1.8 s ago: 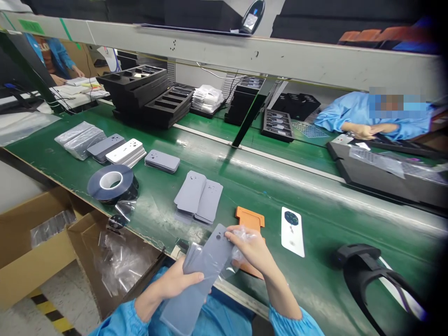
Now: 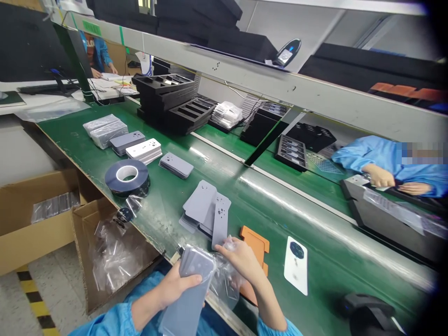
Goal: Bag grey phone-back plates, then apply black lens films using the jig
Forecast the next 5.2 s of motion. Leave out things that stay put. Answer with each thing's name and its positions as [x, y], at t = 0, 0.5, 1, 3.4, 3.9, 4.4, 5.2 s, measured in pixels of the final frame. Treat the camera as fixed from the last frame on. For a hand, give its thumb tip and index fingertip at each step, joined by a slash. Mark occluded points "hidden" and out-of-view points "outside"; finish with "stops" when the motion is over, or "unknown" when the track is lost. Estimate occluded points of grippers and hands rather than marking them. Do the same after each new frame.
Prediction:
bunch of empty clear plastic bags: [227, 278] [222, 267] [222, 277] hidden hidden [238, 307] [241, 333]
left hand: [204, 276]/[199, 267] [202, 278]/[198, 269] [198, 277]/[192, 260] unknown
right hand: [217, 244]/[223, 246] [212, 233]/[220, 222] [211, 243]/[212, 230] unknown

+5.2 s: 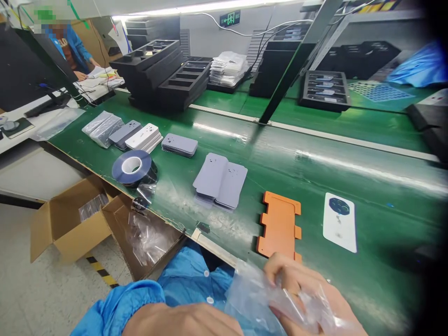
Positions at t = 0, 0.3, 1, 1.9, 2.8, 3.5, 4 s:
stack of bagged grey phone-back plates: hidden hidden [214, 280] [214, 266] [197, 271] [199, 254] [199, 253]
bunch of empty clear plastic bags: [270, 303] [273, 300] [257, 280] [262, 266] [258, 236] [241, 229] [251, 206]
grey phone-back plate: hidden hidden hidden hidden [227, 238] [215, 219] [235, 190]
left hand: outside [208, 298]/[220, 295] [236, 276]/[234, 258] [228, 268]/[226, 243] [214, 268]/[216, 238] [212, 244]/[213, 234] [209, 248]/[215, 240]
right hand: [266, 299]/[296, 312] [280, 290]/[263, 271] [235, 274]/[240, 276] [242, 241]/[244, 248] [242, 212]/[248, 220] [229, 210]/[234, 215] [244, 186]/[250, 190]

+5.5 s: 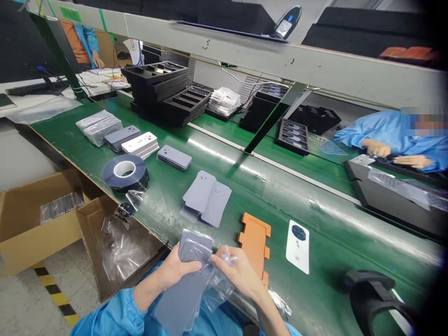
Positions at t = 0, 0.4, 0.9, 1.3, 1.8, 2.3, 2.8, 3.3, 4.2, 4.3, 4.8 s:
stack of bagged grey phone-back plates: [183, 280] [182, 282] [180, 280] [173, 286] [171, 282] [169, 281] [164, 280] [174, 268] [180, 263] [183, 262] [189, 257]
bunch of empty clear plastic bags: [219, 283] [214, 285] [226, 275] [232, 259] [232, 247] [230, 254] [237, 249] [228, 252] [238, 249] [233, 251] [226, 245]
grey phone-back plate: hidden hidden [201, 269] [198, 267] [198, 258] [199, 260] [203, 251] [205, 238] [214, 230] [213, 229] [218, 208]
left hand: [204, 266]/[203, 253] [206, 274]/[205, 252] [200, 277]/[200, 252] [195, 280]/[196, 250] [191, 282]/[192, 251] [189, 281]/[193, 251] [185, 280]/[190, 263] [182, 256]/[184, 244] [176, 273]/[197, 252] [179, 270]/[198, 251] [189, 261]/[202, 242]
right hand: [212, 256]/[218, 266] [201, 267]/[209, 269] [216, 247]/[219, 257] [217, 241]/[218, 247] [217, 236]/[220, 241] [217, 239]/[227, 250] [227, 230]/[231, 237] [229, 223]/[225, 226] [235, 222]/[238, 223] [233, 219]/[234, 221] [227, 215]/[228, 220]

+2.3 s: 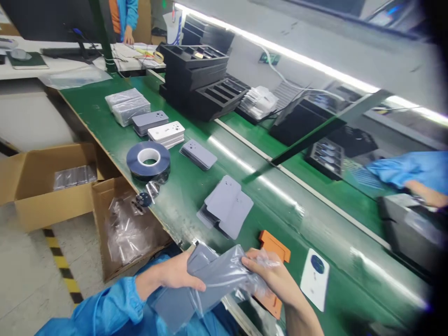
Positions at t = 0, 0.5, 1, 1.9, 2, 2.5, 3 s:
stack of bagged grey phone-back plates: [182, 287] [180, 288] [190, 275] [197, 273] [201, 272] [206, 266] [183, 270]
bunch of empty clear plastic bags: [255, 278] [264, 274] [251, 274] [263, 274] [256, 273] [247, 263] [248, 265]
grey phone-back plate: [221, 276] [228, 269] [228, 252] [240, 246] [238, 245] [245, 222] [241, 214]
left hand: [205, 295]/[209, 260] [204, 295]/[207, 275] [200, 265]/[201, 251] [193, 283]/[217, 265] [197, 280]/[218, 264] [205, 271]/[220, 253] [187, 272]/[197, 258]
right hand: [242, 257]/[249, 271] [256, 250]/[256, 258] [259, 244]/[248, 242] [265, 243]/[265, 244] [263, 239]/[260, 240] [253, 232]/[251, 236] [246, 236]/[250, 249]

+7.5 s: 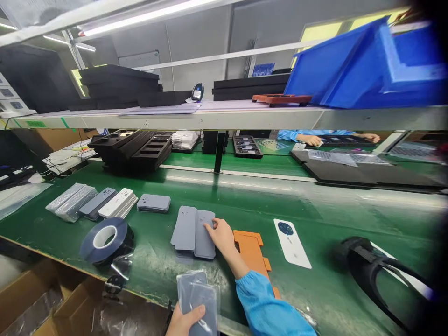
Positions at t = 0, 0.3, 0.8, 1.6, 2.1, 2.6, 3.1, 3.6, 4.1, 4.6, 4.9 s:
stack of bagged grey phone-back plates: [197, 306] [192, 309] [199, 314] [196, 322] [191, 322] [189, 313] [187, 311] [192, 311] stops
grey phone-back plate: hidden hidden hidden hidden [200, 287] [204, 234] [213, 238] [213, 238] [212, 236] [206, 233] [211, 235]
bunch of empty clear plastic bags: hidden hidden [241, 291] [240, 319] [236, 296] [225, 252] [231, 294] [230, 289] [227, 287] [218, 282] [233, 324]
left hand: [201, 301]/[198, 299] [197, 289]/[193, 282] [201, 288]/[199, 285] [206, 301]/[202, 286] [197, 299]/[192, 290] [196, 295]/[197, 294] [195, 288]/[198, 292] [200, 292]/[202, 293] [201, 293]/[203, 295] [198, 293]/[200, 296] [198, 288]/[199, 285]
right hand: [207, 223]/[210, 221] [205, 260]/[205, 257] [235, 267]/[227, 260] [208, 289]/[211, 292] [208, 264]/[210, 269] [210, 221]/[212, 227] [208, 254]/[210, 254] [215, 247]/[217, 237] [207, 242]/[216, 227] [202, 239]/[208, 227] [205, 276]/[206, 265]

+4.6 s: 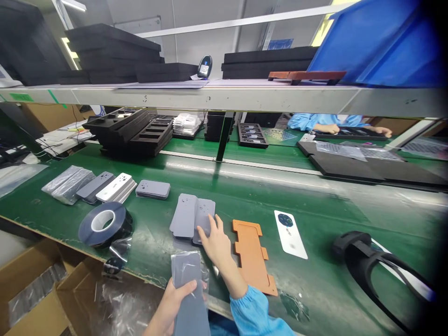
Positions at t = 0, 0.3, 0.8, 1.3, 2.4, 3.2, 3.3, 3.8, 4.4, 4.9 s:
stack of bagged grey phone-back plates: [189, 297] [191, 295] [190, 295] [196, 307] [187, 302] [188, 300] [188, 299] [189, 300] [188, 302] [193, 306]
grey phone-back plate: hidden hidden hidden hidden [195, 258] [208, 225] [209, 225] [204, 223] [203, 224] [207, 224]
bunch of empty clear plastic bags: [217, 269] [230, 309] [219, 294] [234, 311] [230, 287] [226, 242] [229, 244] [224, 247] [227, 257] [223, 296]
left hand: [197, 279]/[199, 281] [198, 275]/[197, 270] [190, 268]/[197, 277] [204, 290]/[199, 281] [196, 280]/[197, 277] [196, 284]/[195, 281] [195, 285]/[196, 283] [197, 284]/[197, 282] [196, 283]/[195, 282] [195, 274]/[197, 280]
right hand: [202, 227]/[209, 216] [204, 263]/[205, 252] [224, 259]/[220, 270] [210, 264]/[214, 272] [206, 245]/[207, 247] [213, 212]/[215, 214] [213, 218]/[218, 217] [209, 220]/[212, 216] [212, 225]/[215, 224] [218, 261]/[213, 258]

